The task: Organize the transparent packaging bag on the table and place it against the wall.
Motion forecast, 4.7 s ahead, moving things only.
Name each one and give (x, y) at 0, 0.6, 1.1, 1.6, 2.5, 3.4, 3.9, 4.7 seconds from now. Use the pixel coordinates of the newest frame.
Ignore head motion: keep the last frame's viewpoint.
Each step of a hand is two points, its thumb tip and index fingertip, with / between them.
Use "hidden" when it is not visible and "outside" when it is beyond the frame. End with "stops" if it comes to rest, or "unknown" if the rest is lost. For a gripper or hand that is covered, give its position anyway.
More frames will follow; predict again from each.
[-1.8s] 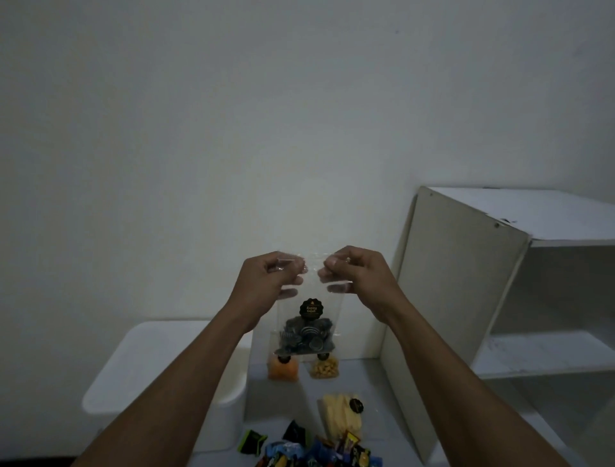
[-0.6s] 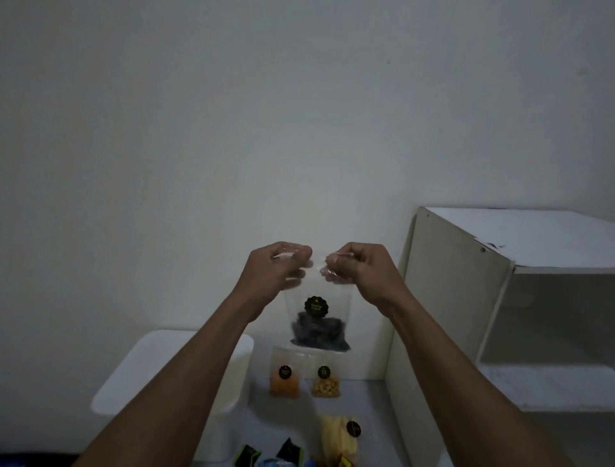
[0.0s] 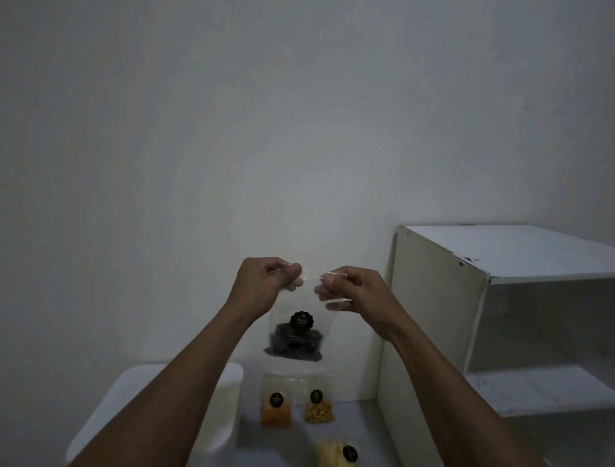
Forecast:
clear bag of dark snacks: (300, 324) (305, 324) (296, 328) (296, 338) (297, 345) (284, 414) (281, 410) (278, 422)
left hand: (297, 265)/(299, 273) (299, 275)/(295, 273) (288, 279)/(289, 283) (297, 292)/(298, 294) (283, 323)/(277, 308) (266, 414)/(269, 409) (270, 421)/(260, 409) (349, 448)/(341, 431)
right hand: (327, 279)/(322, 285) (322, 277)/(319, 283) (305, 285)/(303, 289) (301, 291)/(305, 306) (313, 318)/(309, 315) (299, 410)/(299, 408) (308, 415)/(308, 403) (358, 466)/(383, 453)

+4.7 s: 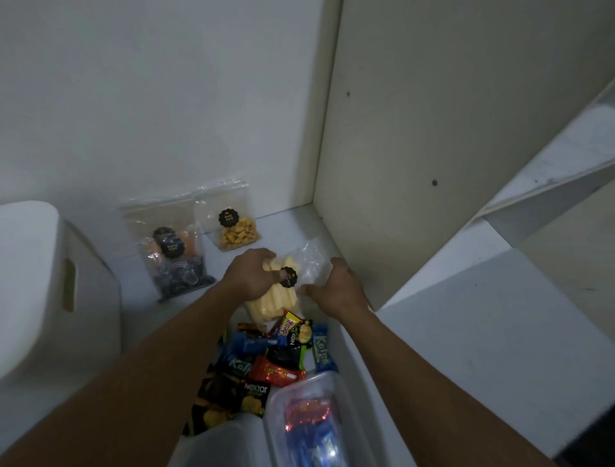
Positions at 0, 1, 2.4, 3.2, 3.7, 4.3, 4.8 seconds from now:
left hand: (285, 269)/(273, 251) outside unknown
right hand: (300, 287)/(329, 262) outside unknown

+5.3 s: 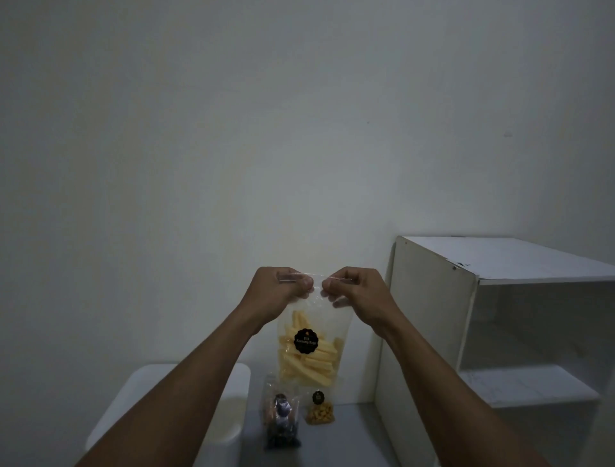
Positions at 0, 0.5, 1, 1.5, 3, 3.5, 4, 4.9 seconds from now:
clear bag of yellow sticks: (311, 335) (310, 339) (307, 340) (310, 336) (312, 368) (332, 403) (329, 406) (324, 410)
left hand: (310, 281)/(311, 284) (299, 286)/(301, 288) (302, 288)/(302, 291) (305, 282)/(307, 287) (308, 352)/(300, 336) (321, 395)/(316, 389) (316, 407)/(312, 398) (284, 360)/(273, 354)
right hand: (327, 283)/(327, 288) (322, 290)/(321, 295) (324, 296)/(321, 300) (322, 290)/(317, 298) (346, 351)/(333, 344) (342, 394)/(345, 390) (341, 402)/(346, 393) (310, 368)/(317, 357)

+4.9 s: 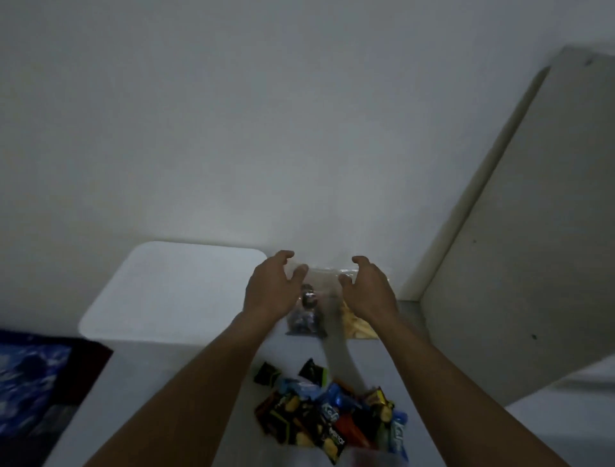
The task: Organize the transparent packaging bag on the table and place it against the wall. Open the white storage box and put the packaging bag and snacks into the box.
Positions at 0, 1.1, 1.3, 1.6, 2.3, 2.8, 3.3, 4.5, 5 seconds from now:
white storage box lid: (178, 293) (197, 293) (196, 293) (191, 283) (123, 361) outside outside (132, 406) (132, 406)
left hand: (305, 262)/(292, 250) (141, 286)/(117, 261) (140, 288)/(117, 261) (132, 279)/(103, 254) (10, 379)/(11, 348) outside/(6, 446) outside/(66, 441) (203, 399)/(215, 351) (328, 300)/(319, 275)
right hand: (343, 273)/(355, 258) (213, 290)/(262, 279) (213, 292)/(255, 282) (216, 281)/(253, 273) (163, 372)/(201, 356) outside outside (274, 425)/(306, 393) (368, 306)/(383, 296)

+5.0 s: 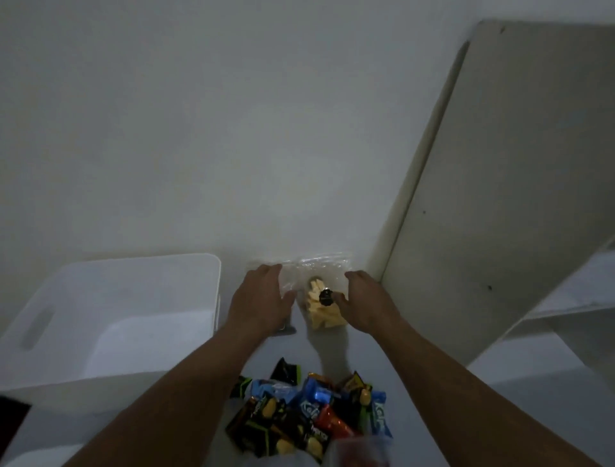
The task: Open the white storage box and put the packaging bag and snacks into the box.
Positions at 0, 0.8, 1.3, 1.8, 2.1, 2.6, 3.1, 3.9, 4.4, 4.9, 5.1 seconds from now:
clear bag of dark snacks: (286, 313) (281, 305) (283, 303) (281, 271) (254, 230) (124, 227) (46, 266) (133, 321) (192, 320) stops
clear bag of yellow sticks: (325, 297) (324, 296) (331, 300) (358, 267) (341, 249) (230, 230) (151, 270) (191, 302) (189, 292) stops
left hand: (293, 289)/(279, 265) (273, 280)/(262, 258) (267, 283)/(269, 284) (273, 231)/(279, 234) (233, 189)/(244, 184) (105, 170)/(108, 170) (14, 219)/(26, 217) (110, 284)/(116, 281) (168, 294)/(173, 291) (168, 278)/(161, 269) (170, 268)/(163, 260)
right hand: (334, 290)/(347, 277) (338, 267)/(347, 246) (349, 269)/(345, 261) (377, 237)/(359, 227) (351, 191)/(347, 195) (242, 170)/(234, 172) (153, 226)/(144, 229) (182, 256)/(191, 250) (221, 286)/(220, 264) (195, 283)/(219, 262) (198, 276)/(223, 259)

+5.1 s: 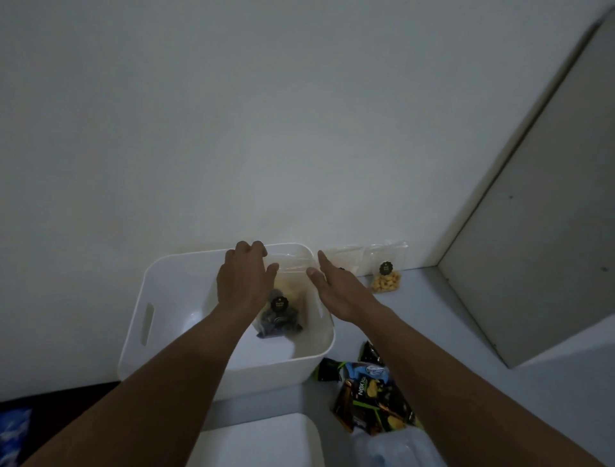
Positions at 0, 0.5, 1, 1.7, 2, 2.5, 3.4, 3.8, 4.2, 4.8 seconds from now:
clear bag of orange snacks: (347, 262) (350, 267) (353, 272) (383, 257) (399, 230) (304, 227) (190, 283) (196, 301) (239, 311) (284, 340)
clear bag of golden nuts: (386, 269) (386, 269) (389, 268) (425, 258) (446, 240) (407, 237) (267, 341) (269, 338) (272, 339) hidden
left hand: (275, 259)/(263, 252) (379, 259)/(373, 244) (347, 265)/(331, 260) (370, 245)/(371, 244) (379, 197)/(386, 187) (273, 183)/(301, 155) (172, 244)/(189, 238) (185, 262)/(198, 259) (231, 278)/(242, 273) (274, 311)/(279, 305)
right hand: (310, 267)/(321, 249) (395, 256)/(399, 231) (405, 253)/(408, 239) (429, 241)/(416, 237) (460, 210)/(442, 206) (424, 188)/(390, 176) (279, 308)/(273, 300) (288, 298)/(285, 287) (311, 284)/(310, 266) (319, 282)/(316, 257)

